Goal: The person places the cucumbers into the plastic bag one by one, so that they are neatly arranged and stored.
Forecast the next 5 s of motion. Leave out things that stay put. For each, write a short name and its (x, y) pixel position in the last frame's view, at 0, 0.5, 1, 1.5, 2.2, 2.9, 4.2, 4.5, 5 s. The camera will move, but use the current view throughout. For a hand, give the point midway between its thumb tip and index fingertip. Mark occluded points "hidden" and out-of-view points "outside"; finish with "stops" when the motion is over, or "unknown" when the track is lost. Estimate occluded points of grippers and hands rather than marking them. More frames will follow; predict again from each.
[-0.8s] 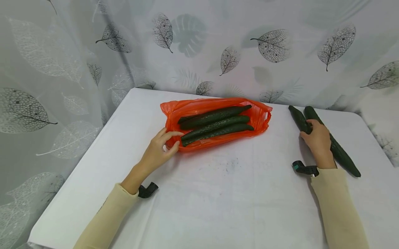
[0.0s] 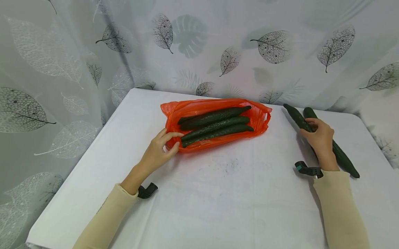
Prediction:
dark green cucumber: (307, 129) (305, 124) (298, 121) (286, 121) (261, 121) (236, 120) (213, 117) (211, 114) (209, 109)
right hand: (307, 125) (304, 121) (293, 117) (280, 117) (255, 120) (230, 121) (207, 118) (204, 115) (203, 111)

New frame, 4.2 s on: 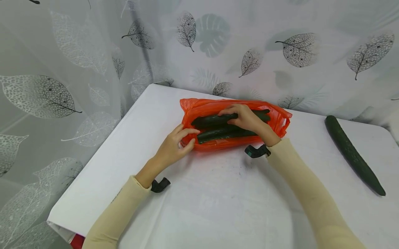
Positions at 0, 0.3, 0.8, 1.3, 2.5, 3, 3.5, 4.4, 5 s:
dark green cucumber: (231, 118) (229, 115) (228, 109) stops
right hand: (225, 119) (222, 115) (221, 111) (221, 111) (230, 117) (240, 125) (255, 128) (292, 135) (335, 138)

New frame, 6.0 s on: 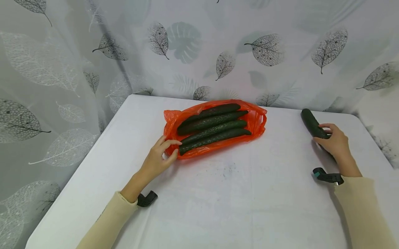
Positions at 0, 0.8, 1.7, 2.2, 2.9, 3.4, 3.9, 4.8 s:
dark green cucumber: (329, 144) (327, 143) (314, 139) (303, 139) (271, 138) (249, 136) (231, 135) (211, 131)
right hand: (320, 131) (318, 132) (301, 131) (291, 132) (259, 136) (240, 137) (224, 136) (205, 134)

